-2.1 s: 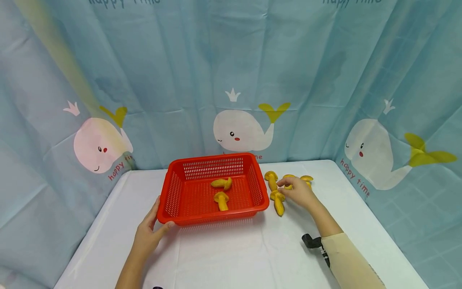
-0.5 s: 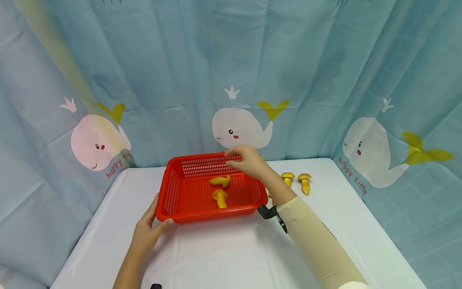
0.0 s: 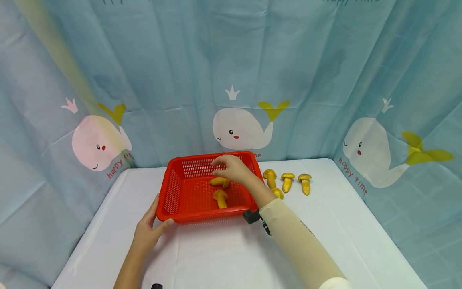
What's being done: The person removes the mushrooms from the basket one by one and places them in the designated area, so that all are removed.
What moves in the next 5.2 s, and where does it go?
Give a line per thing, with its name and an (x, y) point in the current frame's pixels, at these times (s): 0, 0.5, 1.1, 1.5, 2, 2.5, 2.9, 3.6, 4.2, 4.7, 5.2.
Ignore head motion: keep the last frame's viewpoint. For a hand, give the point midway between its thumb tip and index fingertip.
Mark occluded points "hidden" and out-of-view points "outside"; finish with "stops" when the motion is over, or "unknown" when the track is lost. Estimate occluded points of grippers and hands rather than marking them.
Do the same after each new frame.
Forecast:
yellow mushroom: (221, 198) (221, 198) (221, 198) (221, 198) (221, 198) (222, 200) (218, 197) (216, 191) (225, 187) (237, 186) (253, 185)
right hand: (206, 171) (206, 179) (209, 185) (209, 189) (212, 194) (213, 194) (209, 190) (210, 181) (218, 176) (233, 174) (249, 174)

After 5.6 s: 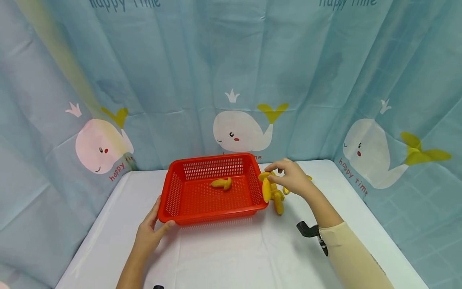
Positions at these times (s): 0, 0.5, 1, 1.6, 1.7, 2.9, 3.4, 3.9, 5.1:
yellow mushroom: (266, 187) (278, 190) (287, 193) (293, 198) (294, 198) (296, 202) stops
right hand: (263, 176) (275, 179) (284, 183) (291, 187) (291, 188) (292, 192) (291, 192) (290, 192) (291, 182)

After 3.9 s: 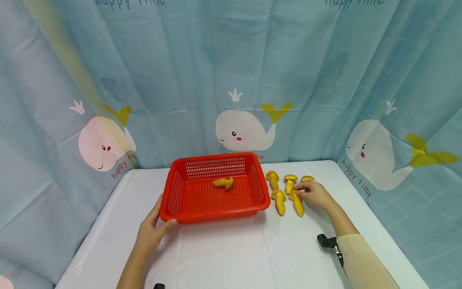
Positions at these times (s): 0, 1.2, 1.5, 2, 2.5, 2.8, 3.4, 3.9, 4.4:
right hand: (292, 193) (293, 182) (291, 172) (273, 146) (239, 140) (227, 146) (221, 162) (223, 172) (223, 178)

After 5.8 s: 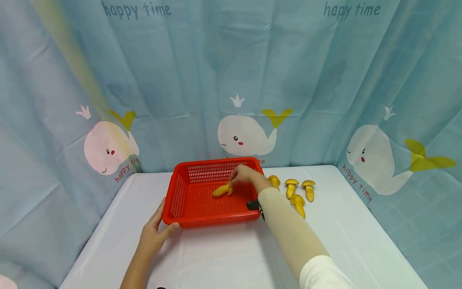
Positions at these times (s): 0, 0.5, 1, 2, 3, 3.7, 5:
yellow mushroom: (223, 190) (228, 193) (234, 195) (232, 177) (244, 179) (266, 185) (301, 193)
right hand: (224, 185) (224, 186) (224, 188) (221, 169) (236, 168) (259, 174) (297, 181)

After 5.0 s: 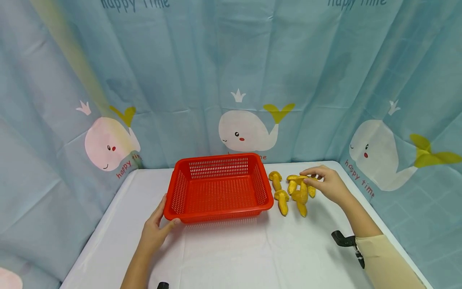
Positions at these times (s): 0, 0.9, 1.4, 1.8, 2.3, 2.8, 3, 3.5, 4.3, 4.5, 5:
yellow mushroom: (303, 189) (314, 199) (317, 202) stops
right hand: (299, 178) (310, 188) (311, 191) (313, 193) (313, 194) (312, 193) (313, 193) (313, 193) (314, 191) (314, 191) (315, 195)

